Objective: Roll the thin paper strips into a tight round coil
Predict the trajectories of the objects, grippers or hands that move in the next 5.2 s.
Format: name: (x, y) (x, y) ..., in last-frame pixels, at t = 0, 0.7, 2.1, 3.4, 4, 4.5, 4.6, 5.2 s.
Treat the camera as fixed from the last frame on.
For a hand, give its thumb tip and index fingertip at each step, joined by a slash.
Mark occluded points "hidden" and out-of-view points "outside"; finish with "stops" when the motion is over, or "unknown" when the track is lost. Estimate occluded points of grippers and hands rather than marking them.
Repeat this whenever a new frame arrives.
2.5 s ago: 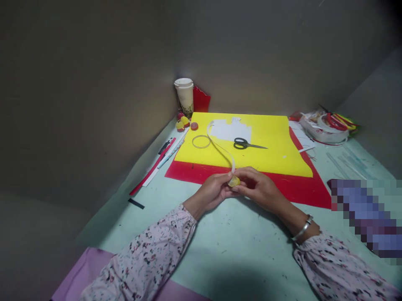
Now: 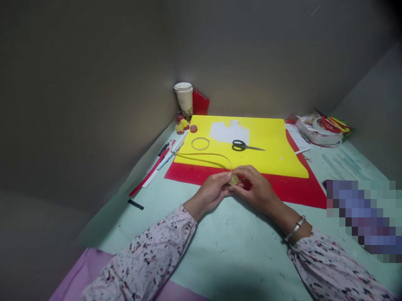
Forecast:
right hand: (231, 186)/(231, 175) (236, 175)/(235, 181) (237, 180)/(232, 178) (235, 186)/(233, 178) (236, 187)/(232, 178) (232, 186)/(233, 176) (233, 185)/(233, 177) (235, 188)/(232, 179)

